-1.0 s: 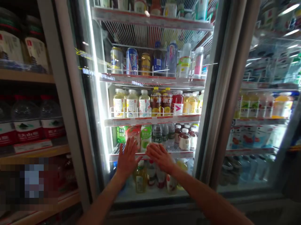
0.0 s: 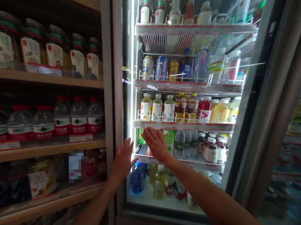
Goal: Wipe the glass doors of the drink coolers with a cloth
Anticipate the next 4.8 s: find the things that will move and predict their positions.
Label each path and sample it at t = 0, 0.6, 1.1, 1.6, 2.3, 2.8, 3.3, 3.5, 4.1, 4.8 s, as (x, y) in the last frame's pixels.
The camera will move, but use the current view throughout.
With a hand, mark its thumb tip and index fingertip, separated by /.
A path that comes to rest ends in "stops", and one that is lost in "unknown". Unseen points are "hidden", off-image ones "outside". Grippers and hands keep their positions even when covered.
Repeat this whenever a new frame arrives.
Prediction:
small pale cloth: (146, 131) (128, 145) (151, 115) (170, 123) (220, 117) (214, 115) (215, 112) (241, 98) (222, 93) (199, 83)
left hand: (137, 155)/(133, 142) (121, 156)/(117, 141) (134, 145)/(129, 131) (152, 133)/(147, 117) (174, 125)/(164, 107) (175, 125)/(165, 107) (175, 124)/(164, 106) (180, 117)/(169, 99) (182, 109)/(173, 91) (181, 103)/(170, 85)
right hand: (148, 147)/(141, 139) (130, 152)/(123, 147) (152, 132)/(145, 124) (172, 131)/(165, 123) (211, 125)/(216, 112) (215, 126)/(217, 113) (217, 118)/(218, 105) (229, 109)/(234, 95) (222, 100)/(219, 87) (203, 93)/(199, 79)

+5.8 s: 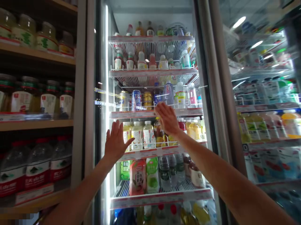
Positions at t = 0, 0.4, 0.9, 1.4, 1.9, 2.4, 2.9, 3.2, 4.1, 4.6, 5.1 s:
small pale cloth: (159, 108) (153, 112) (152, 118) (124, 115) (140, 122) (152, 135) (133, 137) (144, 144) (135, 150) (130, 145) (164, 140)
left hand: (135, 137)/(124, 122) (129, 138)/(122, 125) (160, 124)/(157, 114) (134, 120)/(129, 113) (142, 128)/(141, 119) (145, 141)/(147, 131) (134, 144)/(132, 134) (138, 150)/(139, 140) (135, 156)/(135, 147) (138, 155)/(137, 146) (157, 145)/(164, 137)
right hand: (158, 119)/(151, 108) (153, 124)/(145, 114) (168, 131)/(172, 116) (173, 126)/(172, 115) (173, 127)/(173, 116) (175, 127)/(174, 116) (176, 128)/(175, 117) (177, 128)/(175, 117) (178, 128)/(176, 118) (178, 128)/(176, 117) (184, 135)/(183, 124)

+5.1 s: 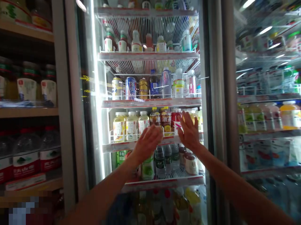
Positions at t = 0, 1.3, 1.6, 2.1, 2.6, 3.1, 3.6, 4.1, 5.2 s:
small pale cloth: (159, 131) (203, 116) (197, 149) (165, 139) (142, 169) (121, 182) (116, 159) (148, 154) (183, 153)
left hand: (151, 136)/(158, 128) (205, 129)/(210, 124) (192, 151)/(201, 146) (164, 159)/(171, 153) (135, 176)/(143, 169) (116, 189)/(126, 180) (121, 174)/(125, 162) (145, 167)/(152, 159) (180, 159)/(188, 151)
right hand: (180, 126)/(179, 114) (232, 135)/(239, 121) (217, 145)/(220, 131) (190, 156)/(188, 142) (169, 166)/(164, 153) (162, 171)/(155, 159) (161, 175)/(154, 162) (167, 176)/(161, 162) (202, 176)/(199, 162)

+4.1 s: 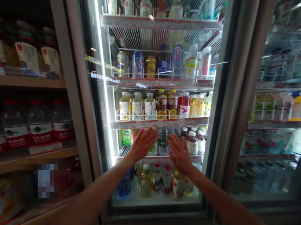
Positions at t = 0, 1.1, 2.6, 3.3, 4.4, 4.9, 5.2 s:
small pale cloth: (153, 133) (188, 134) (175, 147) (186, 148) (137, 140) (107, 152) (126, 142)
left hand: (150, 143)/(158, 137) (184, 139)/(193, 132) (153, 162)/(153, 151) (151, 166)/(150, 154) (118, 169)/(114, 157) (102, 176)/(96, 162) (106, 176)/(100, 162)
right hand: (171, 151)/(166, 140) (203, 154)/(203, 141) (177, 161)/(173, 151) (178, 164)/(178, 152) (140, 165)/(132, 153) (113, 170)/(103, 159) (129, 166)/(121, 155)

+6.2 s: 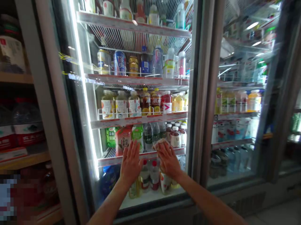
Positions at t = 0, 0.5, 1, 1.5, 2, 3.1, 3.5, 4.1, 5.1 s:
small pale cloth: (160, 144) (184, 126) (192, 120) (180, 115) (164, 123) (148, 121) (130, 118) (89, 119) (114, 91)
left hand: (141, 155)/(140, 142) (152, 150)/(153, 137) (151, 146)/(152, 134) (146, 138)/(144, 125) (143, 136)/(138, 124) (139, 138)/(136, 125) (117, 141)/(112, 128) (77, 158)/(70, 145) (93, 122)/(83, 108)
right hand: (161, 153)/(156, 143) (180, 138)/(178, 129) (185, 134)/(186, 124) (174, 128)/(173, 118) (168, 131)/(164, 122) (155, 128)/(150, 118) (132, 132)/(124, 122) (98, 134)/(82, 124) (116, 114)/(107, 104)

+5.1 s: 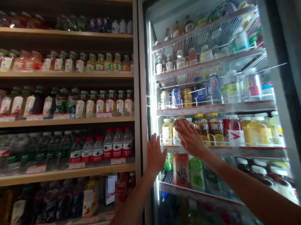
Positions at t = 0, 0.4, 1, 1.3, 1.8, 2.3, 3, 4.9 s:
small pale cloth: (179, 122) (197, 119) (276, 116) (286, 121) (278, 93) (219, 109) (211, 100) (178, 96)
left hand: (164, 148)/(158, 136) (181, 142)/(177, 130) (196, 142)/(191, 128) (197, 142)/(192, 128) (190, 129)/(181, 117) (188, 127)/(179, 115) (188, 127)/(182, 115) (189, 102)/(183, 93)
right hand: (181, 143)/(174, 133) (198, 141)/(192, 131) (257, 137)/(255, 124) (268, 134)/(268, 119) (254, 113)/(253, 99) (226, 120)/(219, 110) (207, 117)/(205, 103) (258, 123)/(264, 107)

